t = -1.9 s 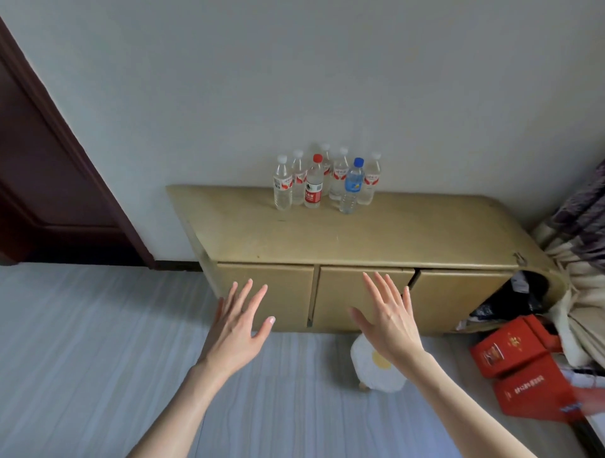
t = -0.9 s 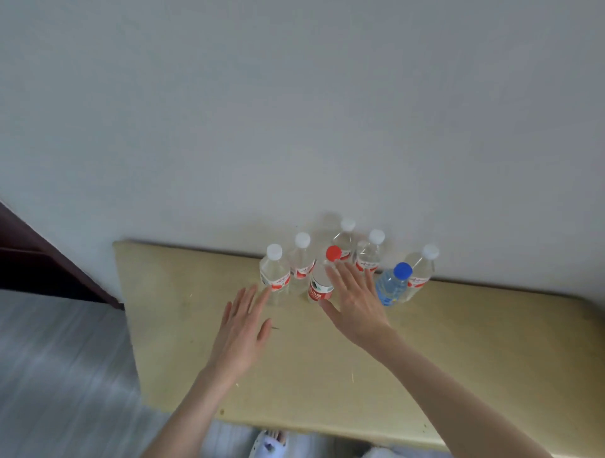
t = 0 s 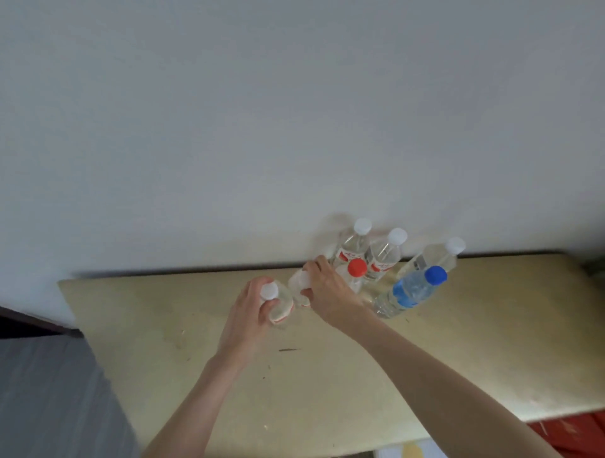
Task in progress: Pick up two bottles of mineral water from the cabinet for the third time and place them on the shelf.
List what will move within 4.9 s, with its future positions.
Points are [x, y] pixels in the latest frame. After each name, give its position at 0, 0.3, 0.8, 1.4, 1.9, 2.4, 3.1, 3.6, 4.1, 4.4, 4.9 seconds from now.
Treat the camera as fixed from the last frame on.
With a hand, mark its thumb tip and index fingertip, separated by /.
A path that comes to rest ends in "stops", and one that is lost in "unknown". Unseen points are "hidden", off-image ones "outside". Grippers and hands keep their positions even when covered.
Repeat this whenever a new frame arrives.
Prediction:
clear water bottle with white cap and red-white label: [277, 303] [270, 325] [365, 427] outside hidden hidden hidden hidden hidden hidden hidden
clear water bottle with white cap and red-white label: [302, 287] [309, 323] [437, 457] hidden hidden hidden hidden hidden hidden hidden hidden
left hand: [271, 300]/[271, 282] [279, 307]/[271, 281] [421, 429]/[423, 399] unknown
right hand: [304, 287]/[307, 269] [319, 309]/[331, 292] outside unknown

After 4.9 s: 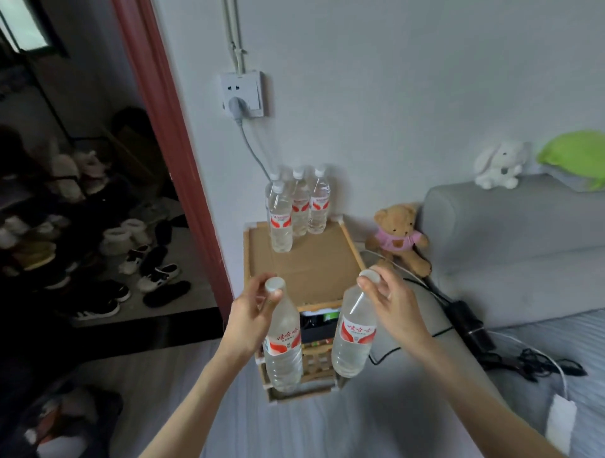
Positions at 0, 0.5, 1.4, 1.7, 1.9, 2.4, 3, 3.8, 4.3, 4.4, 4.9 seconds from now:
clear water bottle with white cap and red-white label: [282, 337] [305, 236] [309, 206] [310, 207] [313, 209] [311, 208] [308, 207] stops
clear water bottle with white cap and red-white label: [356, 327] [344, 232] [335, 205] [334, 207] [336, 206] [334, 207] [330, 205] stops
left hand: [284, 286]/[280, 276] [306, 207]/[303, 197] [310, 187]/[315, 175] [307, 187]/[321, 178] [320, 185]/[318, 178] [317, 188]/[307, 182] [315, 188]/[313, 178] [311, 187]/[309, 177] [309, 192]/[305, 179] [307, 203]/[304, 181] [295, 252]/[282, 228]
right hand: [357, 277]/[361, 274] [339, 203]/[343, 201] [335, 187]/[332, 176] [333, 187]/[334, 180] [331, 186]/[335, 178] [331, 190]/[332, 179] [323, 184]/[329, 179] [323, 205]/[326, 187] [321, 203]/[324, 183] [322, 201]/[327, 181] [332, 254]/[334, 229]

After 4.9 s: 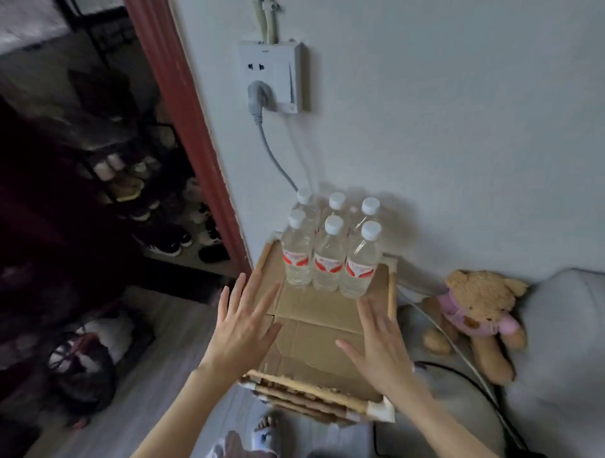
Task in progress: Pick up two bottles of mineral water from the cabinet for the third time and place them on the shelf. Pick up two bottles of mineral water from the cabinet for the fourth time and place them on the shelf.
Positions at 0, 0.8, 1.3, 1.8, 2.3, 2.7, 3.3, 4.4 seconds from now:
right hand: [336, 338]/[359, 297] outside unknown

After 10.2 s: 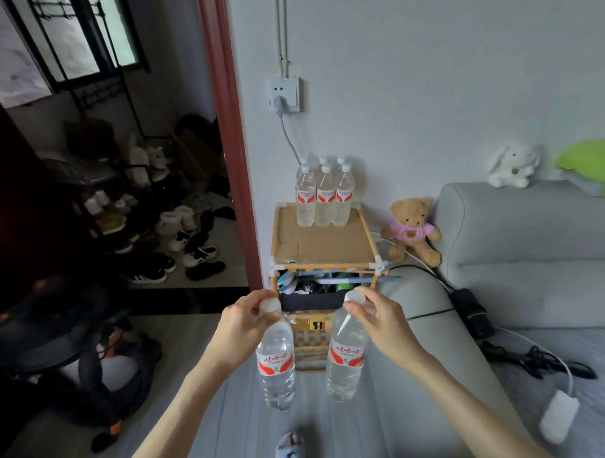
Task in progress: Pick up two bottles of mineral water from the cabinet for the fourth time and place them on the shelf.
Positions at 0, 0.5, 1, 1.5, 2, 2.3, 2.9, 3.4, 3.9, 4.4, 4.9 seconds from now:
clear water bottle with white cap and red-white label: [275, 357] [293, 215] [310, 192] [311, 185] [309, 184] [309, 184] [311, 184] [309, 194] [308, 203] [308, 203] [308, 198]
clear water bottle with white cap and red-white label: [347, 348] [338, 214] [338, 187] [335, 185] [330, 182] [330, 184] [330, 189] [331, 198] stops
left hand: [278, 312]/[279, 292] [296, 196]/[295, 187] [310, 182]/[309, 173] [312, 183]/[311, 171] [312, 181]/[308, 172] [308, 182]/[310, 172] [313, 184]/[309, 171] [312, 197]/[299, 190] [311, 213]/[302, 204] [312, 215]/[303, 205] [315, 209]/[302, 198]
right hand: [344, 305]/[347, 294] [338, 196]/[342, 194] [333, 178]/[333, 177] [332, 185]/[331, 179] [327, 186]/[331, 176] [329, 188]/[332, 179] [328, 192]/[333, 184] [324, 213]/[332, 197] [322, 214]/[330, 203] stops

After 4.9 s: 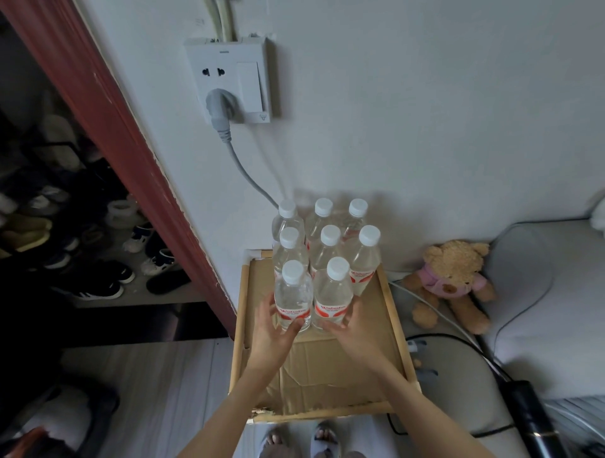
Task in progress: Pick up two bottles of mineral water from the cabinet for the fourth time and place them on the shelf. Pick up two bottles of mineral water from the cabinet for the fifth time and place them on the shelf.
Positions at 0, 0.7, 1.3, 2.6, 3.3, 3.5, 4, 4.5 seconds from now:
left hand: [306, 316]/[283, 289] [267, 446]/[243, 399] unknown
right hand: [313, 317]/[340, 287] [327, 418]/[326, 357] unknown

